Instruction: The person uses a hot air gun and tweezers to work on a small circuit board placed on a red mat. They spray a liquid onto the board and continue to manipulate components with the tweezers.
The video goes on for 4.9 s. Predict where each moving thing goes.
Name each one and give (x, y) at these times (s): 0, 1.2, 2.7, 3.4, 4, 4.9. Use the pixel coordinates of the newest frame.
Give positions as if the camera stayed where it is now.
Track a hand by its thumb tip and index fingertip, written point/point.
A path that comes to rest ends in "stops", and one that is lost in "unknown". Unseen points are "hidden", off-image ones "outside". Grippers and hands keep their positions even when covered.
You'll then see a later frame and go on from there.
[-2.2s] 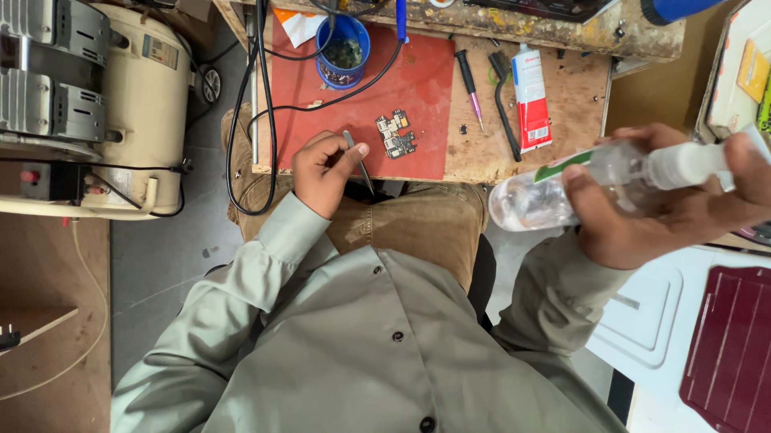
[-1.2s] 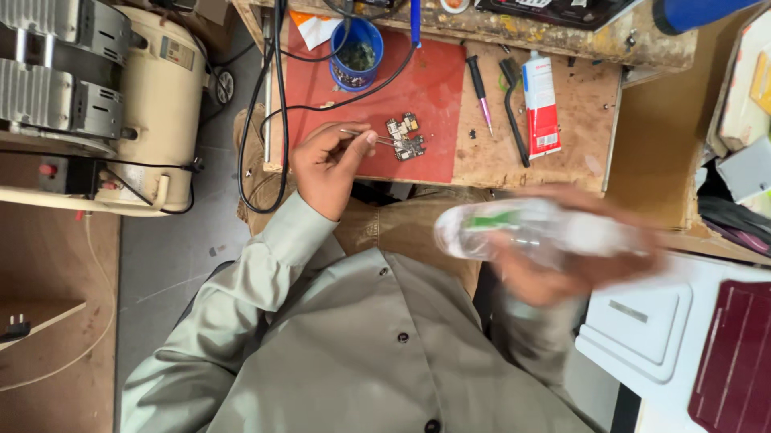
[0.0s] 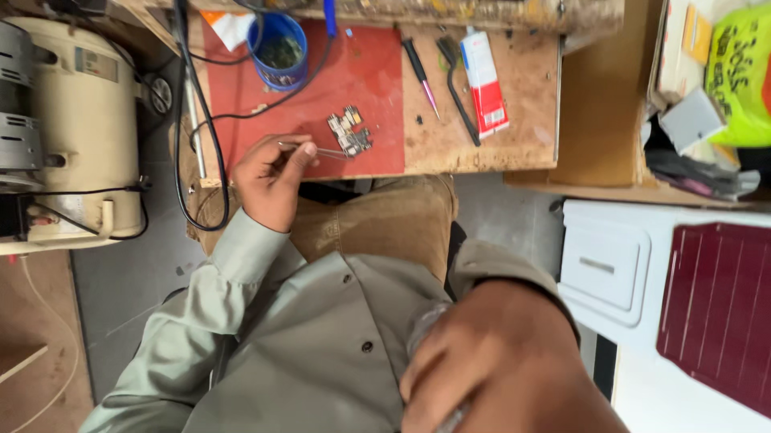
clear plastic spray bottle: (429, 337) (440, 192) (574, 105) (572, 111) (566, 107) (577, 113)
metal tweezers: (316, 149) (317, 151) (314, 149) (308, 149) (307, 147) (425, 170)
left hand: (310, 150)/(309, 145) (311, 150)/(311, 146) (308, 149)/(307, 143) (300, 148)/(300, 141) (305, 146)/(305, 139) (379, 198)/(367, 169)
right hand: outside (416, 179)/(476, 148) (678, 80)/(633, 86) (673, 89)/(632, 92) (675, 89)/(629, 79) (412, 161)/(420, 157)

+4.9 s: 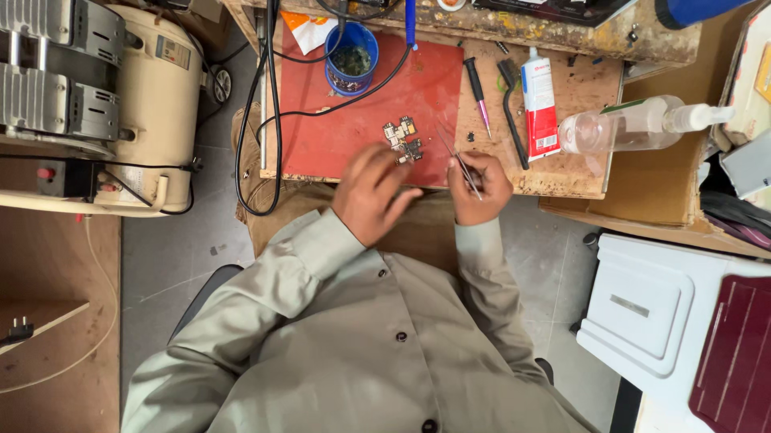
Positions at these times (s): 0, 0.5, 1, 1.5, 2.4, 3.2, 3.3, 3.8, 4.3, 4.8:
metal tweezers: (465, 172) (457, 177) (461, 178) (450, 184) (451, 182) (447, 183) stops
left hand: (418, 195)/(410, 165) (398, 180)/(396, 153) (398, 177)/(396, 154) stops
right hand: (453, 163)/(461, 159) (447, 174)/(455, 169) (449, 171)/(456, 174) (438, 176)/(451, 179) (440, 177)/(452, 176) (435, 177)/(447, 177) stops

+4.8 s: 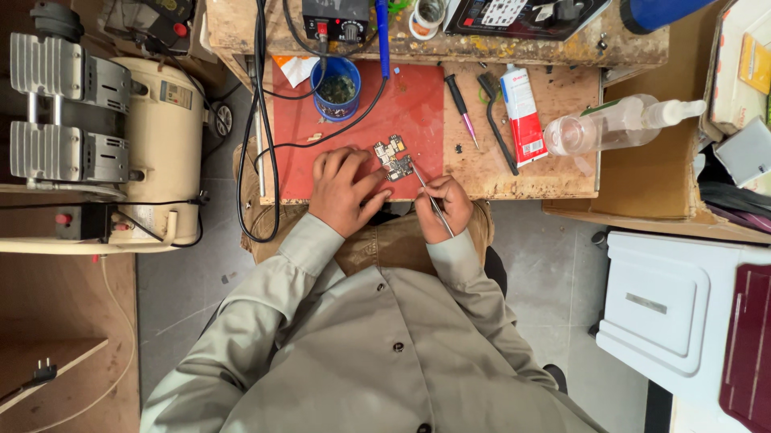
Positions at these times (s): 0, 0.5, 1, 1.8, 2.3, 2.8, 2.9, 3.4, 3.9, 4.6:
metal tweezers: (431, 198) (432, 199) (437, 196) (454, 175) stops
right hand: (423, 190)/(431, 194) (421, 192)/(432, 196) (426, 189)/(436, 191) (444, 171)/(447, 162) (436, 175)/(438, 168) stops

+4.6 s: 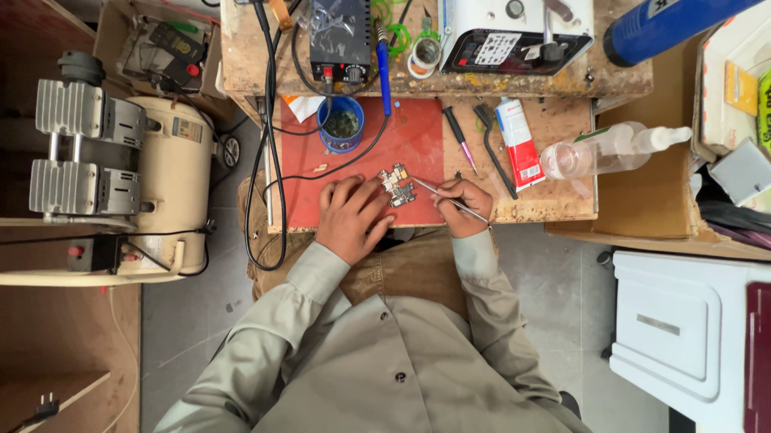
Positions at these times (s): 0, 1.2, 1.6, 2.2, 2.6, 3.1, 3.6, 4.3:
metal tweezers: (451, 200) (448, 199) (447, 200) (484, 198) (480, 190) (472, 194) (477, 216) (447, 178)
right hand: (443, 196)/(443, 195) (440, 199)/(440, 197) (439, 199)/(441, 197) (466, 186)/(470, 181) (468, 178)/(470, 183) (462, 190)/(459, 185) (463, 206)/(461, 202) (437, 176)/(437, 167)

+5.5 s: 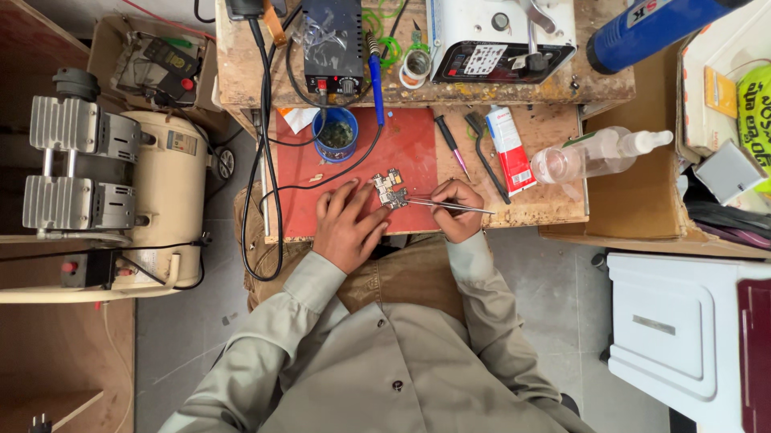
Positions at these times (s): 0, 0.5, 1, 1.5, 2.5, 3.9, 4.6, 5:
metal tweezers: (449, 206) (446, 206) (446, 206) (446, 206) (449, 203) (446, 207) (428, 216) (445, 211)
right hand: (439, 207)/(439, 202) (435, 207)/(436, 205) (434, 209)/(436, 207) (432, 208)/(436, 207) (435, 204)/(437, 205) (433, 208)/(438, 207) (409, 208)/(418, 207) (429, 205)/(432, 208)

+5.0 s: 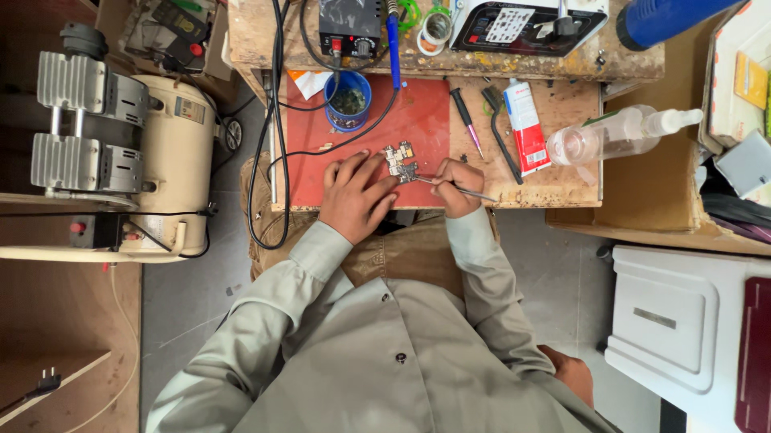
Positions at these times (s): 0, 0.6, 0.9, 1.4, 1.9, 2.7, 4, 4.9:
metal tweezers: (455, 189) (461, 189) (458, 187) (459, 187) (461, 185) (461, 171) stops
left hand: (393, 198)/(394, 180) (392, 196)/(393, 178) (393, 196)/(394, 179) (392, 196)/(394, 178) (392, 195)/(394, 178) (390, 196)/(393, 176) (381, 186)/(384, 167) (378, 189)/(383, 165)
right hand: (439, 182)/(443, 186) (449, 184)/(450, 186) (447, 183)/(447, 185) (444, 183)/(449, 185) (443, 181)/(452, 184) (445, 164)/(450, 157) stops

